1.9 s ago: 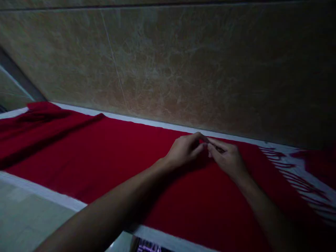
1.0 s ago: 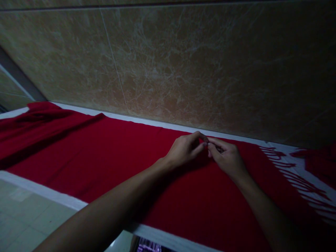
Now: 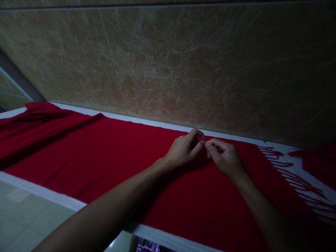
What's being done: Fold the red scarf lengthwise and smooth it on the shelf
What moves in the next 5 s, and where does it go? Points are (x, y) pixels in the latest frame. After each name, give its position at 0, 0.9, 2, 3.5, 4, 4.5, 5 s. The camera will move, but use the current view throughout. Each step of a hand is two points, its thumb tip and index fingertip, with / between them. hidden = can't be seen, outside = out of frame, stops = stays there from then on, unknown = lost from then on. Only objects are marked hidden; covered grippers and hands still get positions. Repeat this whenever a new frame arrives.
left hand: (203, 142)/(202, 140) (204, 142)/(206, 140) (198, 151)/(192, 139) stops
right hand: (206, 144)/(206, 152) (206, 142)/(204, 144) (203, 147)/(207, 140) (211, 148)/(211, 142) (212, 145)/(211, 139) (213, 146)/(212, 141) (223, 147)/(219, 144)

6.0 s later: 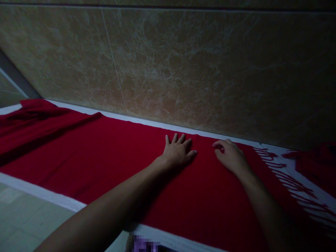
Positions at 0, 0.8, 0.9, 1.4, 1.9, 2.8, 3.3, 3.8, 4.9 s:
right hand: (217, 150)/(213, 147) (217, 149)/(213, 147) (217, 149)/(213, 148) (213, 147)/(211, 144) (207, 147)/(211, 141) stops

